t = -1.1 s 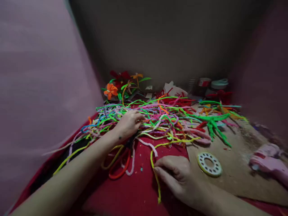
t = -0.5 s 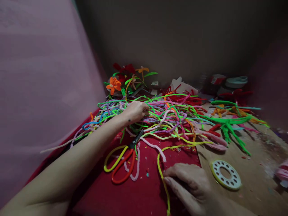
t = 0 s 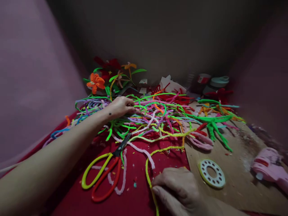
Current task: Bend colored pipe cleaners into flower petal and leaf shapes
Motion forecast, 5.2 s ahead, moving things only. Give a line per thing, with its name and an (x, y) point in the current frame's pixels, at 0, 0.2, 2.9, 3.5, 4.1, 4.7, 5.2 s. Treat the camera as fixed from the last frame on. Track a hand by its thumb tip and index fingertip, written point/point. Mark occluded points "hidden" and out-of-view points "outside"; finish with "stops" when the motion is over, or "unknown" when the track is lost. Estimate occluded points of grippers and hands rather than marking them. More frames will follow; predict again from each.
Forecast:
light pink pipe cleaner: hidden hidden (92, 106) (181, 147) (174, 146) (162, 153) (170, 160)
left hand: (136, 109)/(133, 111) (136, 113)/(133, 114) (87, 112)/(92, 116) (185, 156)/(182, 162) (162, 143)/(167, 142) (140, 124)/(144, 127) (146, 129)/(146, 133)
right hand: (157, 189)/(153, 195) (158, 185)/(153, 190) (152, 190)/(151, 192) (183, 142)/(182, 150) (189, 146)/(182, 148) (178, 141)/(173, 145) (182, 143)/(179, 147)

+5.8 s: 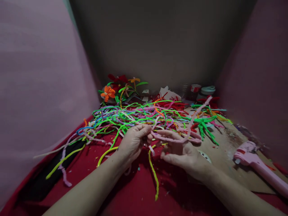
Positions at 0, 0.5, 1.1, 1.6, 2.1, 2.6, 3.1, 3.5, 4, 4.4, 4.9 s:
light pink pipe cleaner: (180, 141) (202, 184) (208, 177) (206, 177) (206, 177) (208, 178) (210, 180) (210, 180) (210, 180) (208, 186) (209, 188)
scissors with red and yellow handles: (111, 153) (111, 153) (111, 153) (111, 153) (118, 151) (127, 162) (137, 164) (138, 164) (143, 172) (144, 176) (147, 179)
left hand: (153, 127)/(151, 134) (160, 134)/(158, 141) (162, 140)/(159, 145) (133, 148)/(129, 147) (112, 158)/(115, 151) (116, 166)/(128, 150) (124, 166)/(136, 153) (123, 168)/(137, 154) (130, 177)/(140, 163) (129, 188)/(142, 167) (133, 191)/(143, 168)
right hand: (164, 156)/(159, 133) (162, 145)/(161, 143) (164, 146)/(162, 146) (163, 146)/(163, 147) (164, 147)/(164, 148) (163, 150)/(162, 150) (165, 153)/(162, 150) (165, 154)/(163, 150) (165, 155)/(164, 153) (162, 158)/(163, 158) (161, 158)/(163, 159)

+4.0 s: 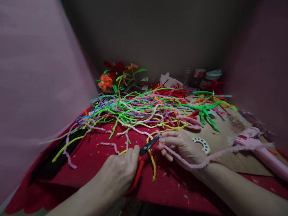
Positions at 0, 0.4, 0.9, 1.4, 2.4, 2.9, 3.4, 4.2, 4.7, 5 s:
light pink pipe cleaner: (205, 164) (202, 169) (202, 171) (201, 175) (171, 163) (163, 151) (155, 132) (156, 124) (155, 124) (151, 124)
scissors with red and yellow handles: (140, 157) (141, 160) (144, 162) (131, 148) (107, 135) stops
left hand: (127, 161)/(138, 149) (127, 171)/(139, 153) (131, 173)/(141, 154) (119, 157)/(128, 144) (137, 121)/(135, 124) (156, 135)/(155, 135) (150, 127)/(148, 132) (162, 125)/(160, 133) (159, 126)/(159, 130) (154, 120)/(152, 123)
right hand: (161, 141)/(160, 139) (158, 144)/(159, 144) (157, 144)/(160, 145) (153, 148)/(153, 149) (152, 153)/(154, 157) (156, 146)/(156, 148) (163, 131)/(158, 132) (161, 134)/(160, 138) (157, 135)/(157, 140) (157, 137)/(156, 142)

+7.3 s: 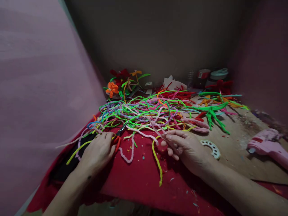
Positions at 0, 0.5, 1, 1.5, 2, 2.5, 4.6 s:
scissors with red and yellow handles: (116, 137) (108, 142) (140, 152) (143, 151) (145, 155) (147, 155) (162, 156)
left hand: (116, 143)/(115, 143) (107, 145)/(110, 139) (128, 154)/(137, 142) (131, 154)/(140, 142) (135, 160)/(143, 149) (137, 157)/(144, 149) (155, 164)/(164, 146)
right hand: (167, 136)/(165, 137) (166, 135)/(165, 138) (167, 137)/(163, 139) (166, 140)/(163, 143) (167, 140)/(167, 146) (167, 142)/(168, 148) (164, 142)/(163, 147)

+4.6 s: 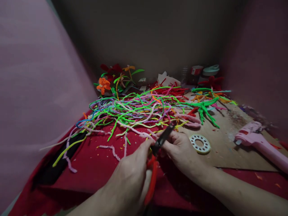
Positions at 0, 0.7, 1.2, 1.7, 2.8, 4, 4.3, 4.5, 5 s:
light pink pipe cleaner: (154, 139) (156, 134) (156, 134) (155, 134) (155, 137) (151, 126) (150, 127) (154, 130) (155, 129)
scissors with red and yellow handles: (153, 153) (141, 147) (140, 148) (139, 149) (106, 142) stops
left hand: (147, 161)/(156, 143) (132, 151)/(138, 137) (129, 150)/(137, 136) (130, 153)/(137, 140) (132, 139)/(132, 132) (155, 121)/(151, 128) (154, 122)/(150, 128) (159, 128)/(156, 134) (159, 127)/(158, 133)
right hand: (156, 138)/(155, 144) (158, 135)/(159, 142) (158, 137)/(158, 142) (157, 138)/(158, 141) (157, 136)/(155, 136) (154, 135)/(157, 142) (155, 136)/(153, 141) (157, 135)/(157, 142) (157, 134)/(157, 140)

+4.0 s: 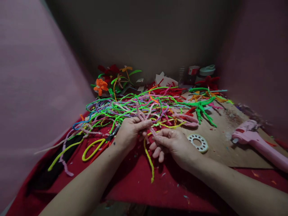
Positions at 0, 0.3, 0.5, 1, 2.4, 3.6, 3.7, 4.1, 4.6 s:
light pink pipe cleaner: (149, 127) (148, 127) (152, 130) (153, 130) (149, 134) (153, 137) (153, 137) (153, 141) (155, 139)
left hand: (153, 122)/(149, 128) (152, 122)/(148, 129) (157, 128)/(154, 134) (157, 127)/(156, 133) (155, 131)/(156, 132) (153, 133)/(150, 140) (154, 135)/(150, 141) (154, 139)/(150, 145) (153, 135)/(153, 138)
right hand: (152, 136)/(154, 142) (153, 136)/(151, 142) (155, 135)/(155, 142) (155, 134)/(155, 141) (160, 133)/(158, 140) (157, 136)/(156, 142) (158, 136)/(155, 138) (156, 140)/(152, 141) (154, 138)/(158, 148)

